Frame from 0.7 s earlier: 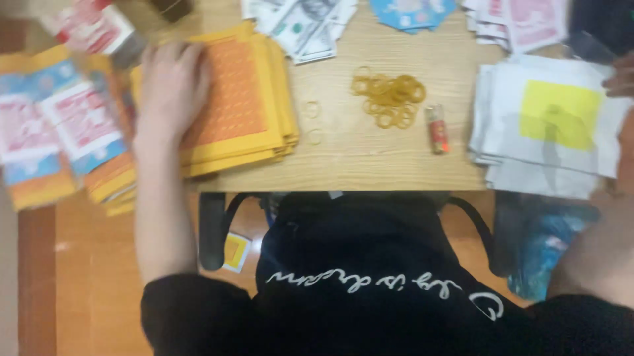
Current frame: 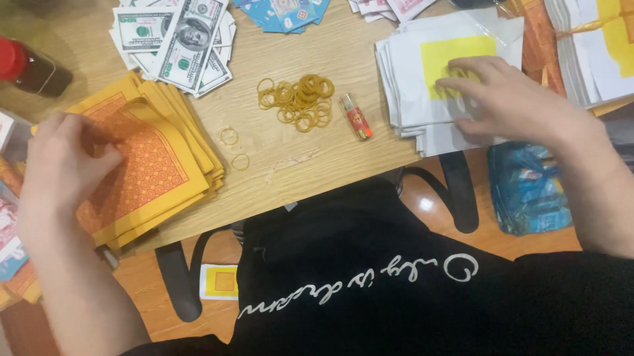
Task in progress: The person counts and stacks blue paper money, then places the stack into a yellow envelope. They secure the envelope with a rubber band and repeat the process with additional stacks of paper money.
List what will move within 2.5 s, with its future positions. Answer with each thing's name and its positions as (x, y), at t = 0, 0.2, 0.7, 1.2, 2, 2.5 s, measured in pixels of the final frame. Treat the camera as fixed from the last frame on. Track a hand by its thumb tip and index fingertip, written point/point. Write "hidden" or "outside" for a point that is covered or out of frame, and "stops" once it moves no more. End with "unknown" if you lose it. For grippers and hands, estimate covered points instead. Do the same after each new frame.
orange patterned yellow paper: (129, 163) (132, 174) (124, 146) (306, 110) (262, 111) (373, 138)
white paper with yellow square: (459, 67) (459, 67) (450, 59) (448, 75) (343, 124) (379, 167)
left hand: (108, 150)/(100, 144) (99, 150)/(91, 135) (81, 186)/(68, 161) (274, 120)/(286, 107) (307, 130)/(318, 106) (332, 187)/(356, 157)
right hand: (463, 125)/(439, 81) (474, 122)/(443, 81) (455, 106)/(448, 84) (543, 42)/(515, 28) (393, 99)/(386, 98) (416, 181)/(408, 56)

